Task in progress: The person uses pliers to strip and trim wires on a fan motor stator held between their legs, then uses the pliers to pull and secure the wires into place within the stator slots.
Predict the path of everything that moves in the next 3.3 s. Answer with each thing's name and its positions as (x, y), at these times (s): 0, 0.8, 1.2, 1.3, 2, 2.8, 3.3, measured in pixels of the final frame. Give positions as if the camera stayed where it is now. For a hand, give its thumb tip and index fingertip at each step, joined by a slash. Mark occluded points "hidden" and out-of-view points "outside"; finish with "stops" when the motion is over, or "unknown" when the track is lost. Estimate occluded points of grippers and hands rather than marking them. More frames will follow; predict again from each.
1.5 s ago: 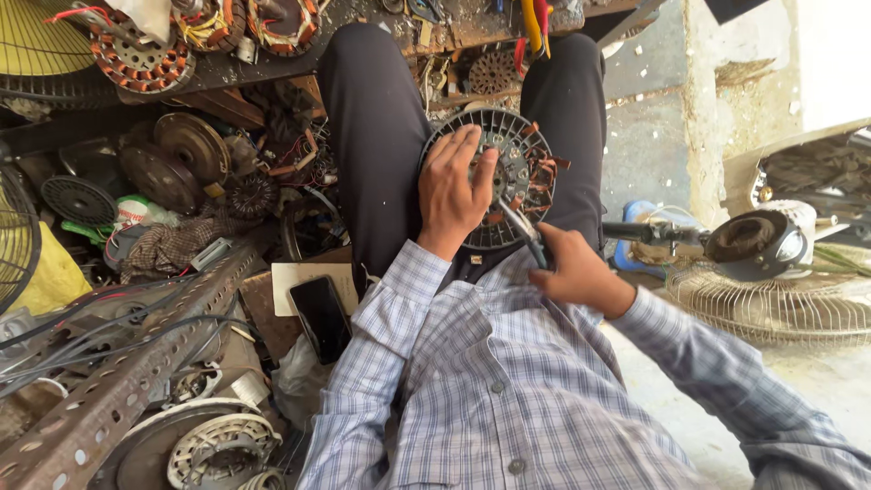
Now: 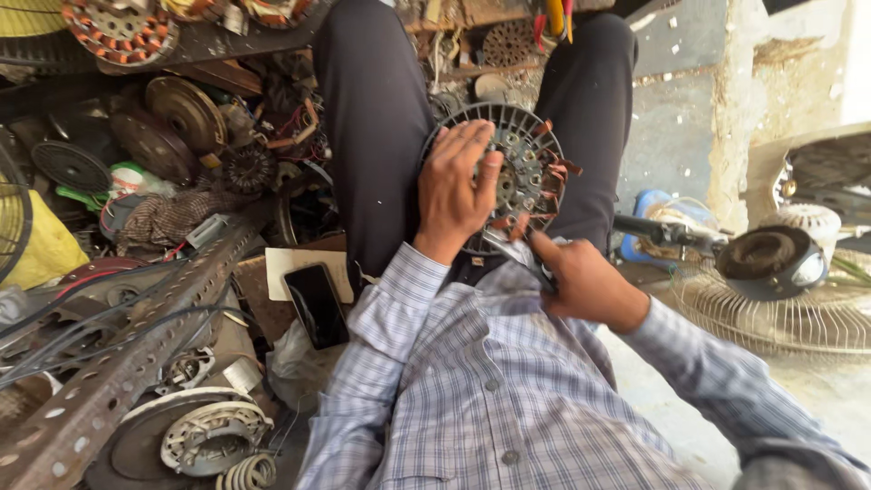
blue-handled needle-nose pliers: (524, 259) outside (565, 262) (562, 270) (540, 278) (529, 249) (601, 154)
left hand: (496, 148)/(490, 123) (483, 139)/(481, 120) (518, 140)/(515, 136) (519, 143)/(519, 136) (514, 145)/(518, 134) (502, 148)/(500, 134) (504, 147)/(500, 134)
right hand: (544, 294)/(530, 243) (587, 42)/(559, 29) (591, 309)/(557, 282) (589, 321)/(555, 294) (566, 327)/(536, 304) (533, 294)/(528, 278) (594, 215)/(591, 182)

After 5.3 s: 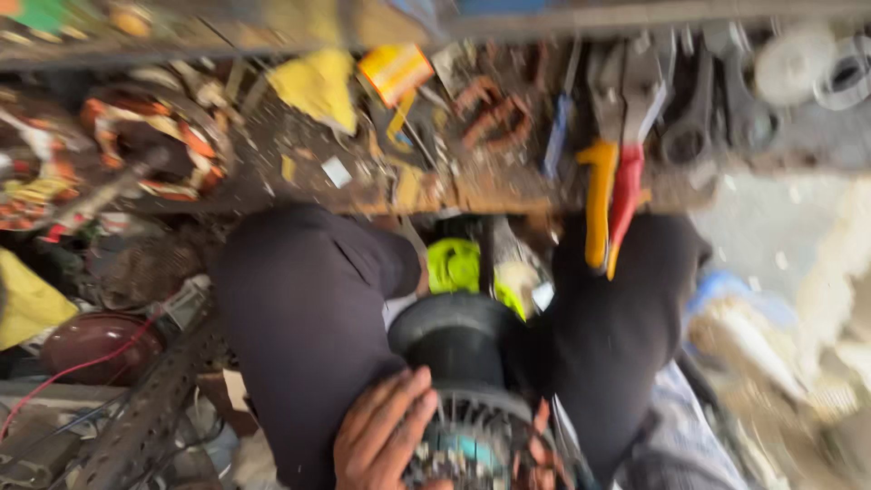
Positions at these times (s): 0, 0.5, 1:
fan motor stator in round black housing: (460, 429) (472, 439) (471, 474)
left hand: (438, 456)/(429, 389) (427, 454)/(422, 404) (456, 484)/(435, 393)

